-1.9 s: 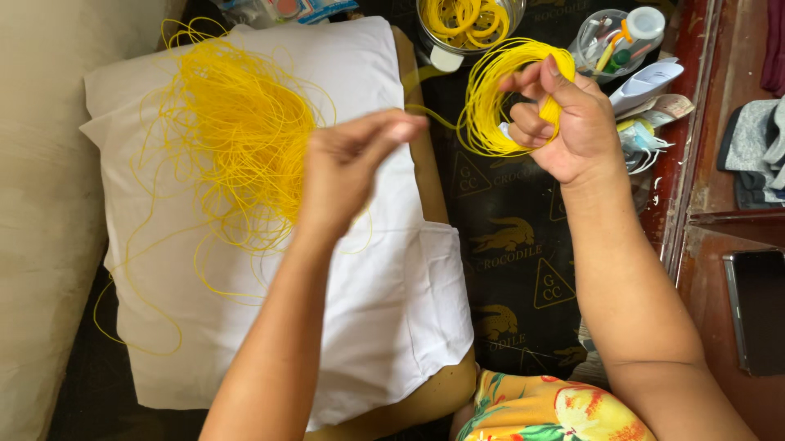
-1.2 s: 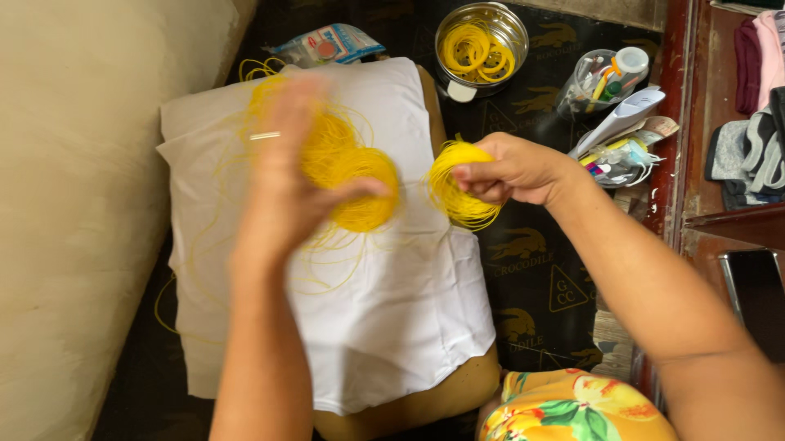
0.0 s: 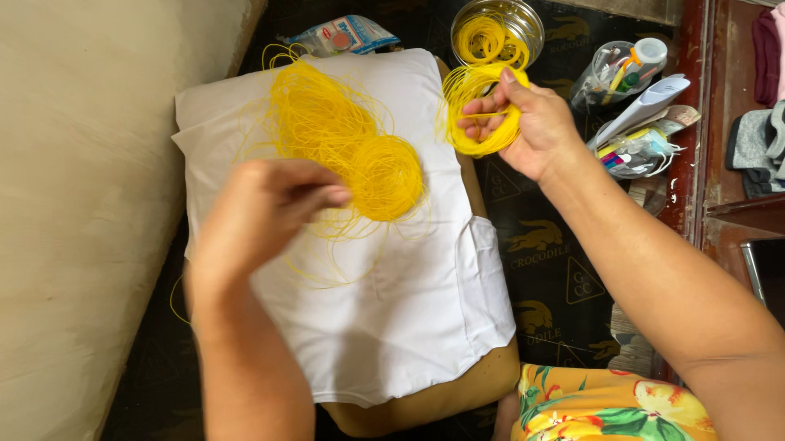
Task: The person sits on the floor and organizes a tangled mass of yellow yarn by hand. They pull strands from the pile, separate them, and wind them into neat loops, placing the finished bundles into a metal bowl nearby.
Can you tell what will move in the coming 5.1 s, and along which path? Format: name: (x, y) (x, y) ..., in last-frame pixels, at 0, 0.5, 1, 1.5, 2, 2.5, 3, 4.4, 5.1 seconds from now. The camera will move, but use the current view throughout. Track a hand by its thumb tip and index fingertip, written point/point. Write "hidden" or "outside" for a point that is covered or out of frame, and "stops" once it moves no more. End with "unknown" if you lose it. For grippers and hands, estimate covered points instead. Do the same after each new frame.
coil of yellow yarn: (485, 108) (457, 159) (443, 185) (425, 171) (435, 164) (414, 187) (424, 183) (419, 194) (537, 77)
left hand: (340, 191)/(340, 184) (399, 202)/(344, 93) (416, 167)/(421, 189) (394, 143)/(399, 169) (407, 186)/(388, 158) (402, 171)/(415, 168) (396, 163)/(409, 162) (410, 158)/(423, 162) (169, 193)/(160, 191)
right hand: (509, 68)/(499, 97) (460, 127)/(481, 152) (453, 123)/(442, 155) (434, 156)/(417, 133) (444, 142)/(438, 147) (426, 172)/(422, 160) (427, 153)/(416, 153) (423, 172)/(412, 157) (569, 34)/(560, 38)

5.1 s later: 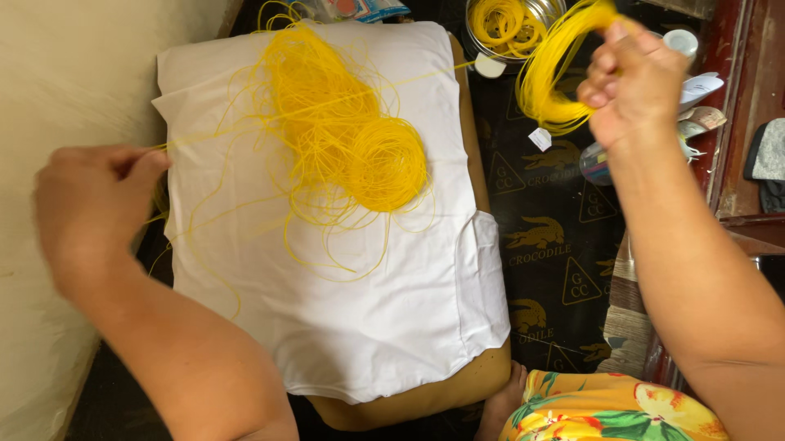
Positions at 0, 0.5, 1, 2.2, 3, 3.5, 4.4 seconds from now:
coil of yellow yarn: (567, 69) (472, 129) (447, 151) (484, 140) (449, 155) (433, 179) (505, 120)
left hand: (168, 163)/(158, 160) (427, 159)/(436, 131) (453, 150)/(436, 127) (330, 139)/(338, 141) (446, 152)/(436, 138) (401, 124)/(411, 136) (200, 108)/(212, 104)
right hand: (607, 24)/(597, 27) (488, 89)/(479, 91) (457, 119)/(447, 116) (516, 85)/(501, 95) (459, 114)/(450, 118) (436, 155)/(429, 146) (539, 70)/(524, 83)

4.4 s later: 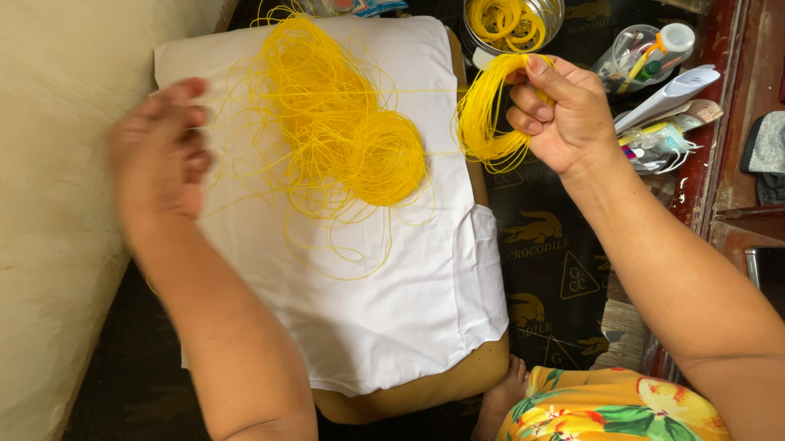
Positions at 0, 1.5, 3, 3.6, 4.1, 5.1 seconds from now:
coil of yellow yarn: (500, 110) (432, 176) (468, 178) (446, 186) (445, 194) (456, 196)
left hand: (187, 97)/(198, 93) (418, 131)/(427, 135) (439, 149)/(448, 136) (424, 146)/(428, 143) (429, 151)/(433, 148) (433, 154)/(435, 139)
right hand: (536, 59)/(521, 72) (434, 160)/(426, 129) (459, 159)/(447, 147) (442, 165)/(434, 154) (434, 177)/(434, 165) (547, 94)/(544, 102)

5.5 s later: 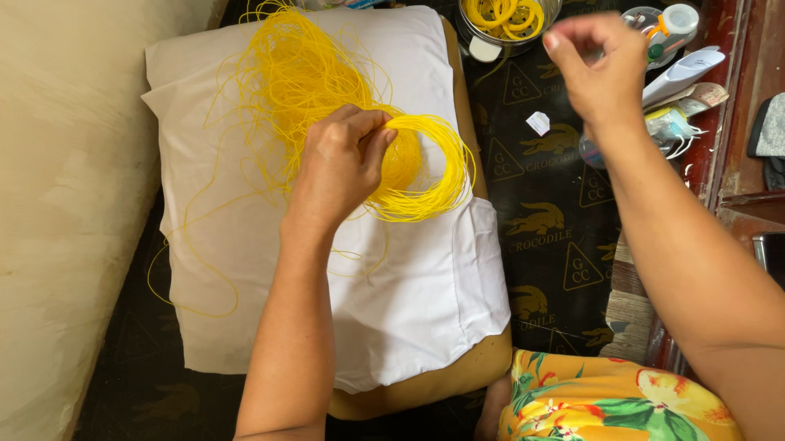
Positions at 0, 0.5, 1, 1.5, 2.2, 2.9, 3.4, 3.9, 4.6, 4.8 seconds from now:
coil of yellow yarn: (420, 167) (446, 170) (446, 192) (347, 185) (419, 163) (430, 188) (431, 196) (409, 176) (420, 189) (438, 191)
left hand: (391, 130)/(387, 119) (420, 139)/(425, 119) (434, 160)/(455, 138) (338, 143)/(344, 130) (405, 128)/(403, 116) (428, 157)/(426, 137) (425, 156)/(420, 141) (398, 142)/(389, 126) (418, 154)/(419, 140) (438, 165)/(431, 153)
right hand: (546, 45)/(550, 46) (434, 159)/(430, 151) (453, 118)/(451, 126) (612, 35)/(608, 56) (411, 158)/(421, 138) (469, 74)/(469, 94) (461, 119)/(457, 124) (482, 97)/(469, 89) (463, 113)/(457, 121) (457, 108)/(457, 117)

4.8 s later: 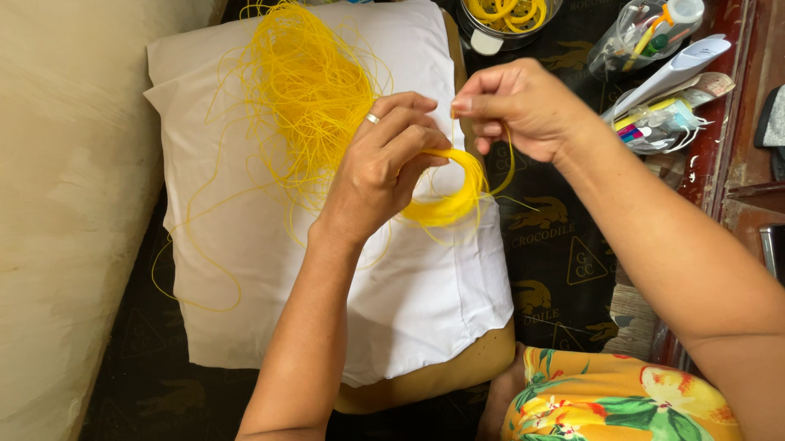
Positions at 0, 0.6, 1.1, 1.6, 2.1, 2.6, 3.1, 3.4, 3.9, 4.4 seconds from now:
coil of yellow yarn: (442, 187) (385, 161) (429, 160) (440, 185) (415, 180) (423, 170) (441, 190) (426, 195) (384, 172) (391, 171)
left hand: (441, 161)/(436, 149) (385, 124)/(375, 112) (407, 125)/(407, 106) (444, 160)/(436, 144) (417, 144)/(400, 137) (416, 139)/(405, 128) (437, 159)/(434, 145) (426, 167)/(422, 157) (369, 139)/(363, 137) (377, 147)/(383, 125)
right hand: (459, 103)/(459, 112) (553, 49)/(559, 41) (431, 143)/(432, 135) (484, 86)/(491, 98) (534, 55)/(545, 41) (427, 156)/(429, 149) (461, 98)/(463, 115) (510, 65)/(507, 66) (448, 103)/(452, 92) (413, 98)/(410, 111)

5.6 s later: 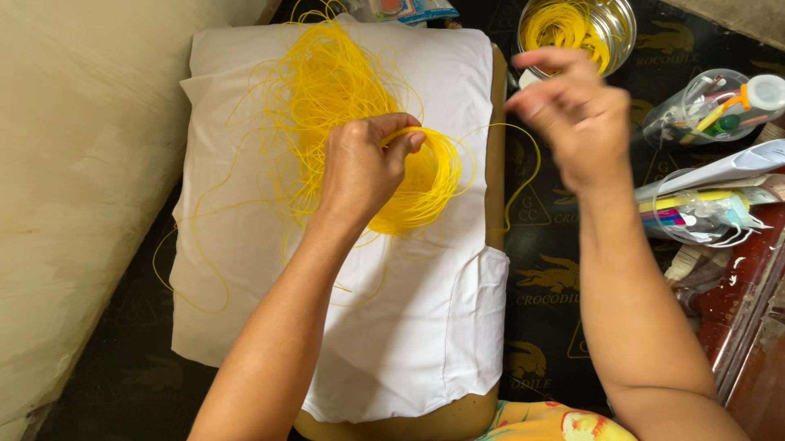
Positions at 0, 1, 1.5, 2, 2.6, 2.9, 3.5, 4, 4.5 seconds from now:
coil of yellow yarn: (415, 176) (455, 189) (426, 168) (447, 174) (450, 195) (432, 186) (451, 174) (461, 189) (438, 165)
left hand: (419, 135)/(415, 125) (464, 162)/(463, 147) (432, 126)/(424, 123) (454, 139)/(453, 129) (465, 165)/(457, 155) (442, 149)/(432, 144) (434, 144)/(453, 126) (470, 159)/(491, 143) (445, 122)/(446, 108)
right hand: (514, 115)/(517, 106) (482, 137)/(477, 142) (553, 100)/(560, 89) (499, 123)/(489, 134) (529, 108)/(535, 121) (564, 94)/(572, 83) (486, 138)/(480, 141) (514, 107)/(511, 112) (513, 116)/(516, 101)

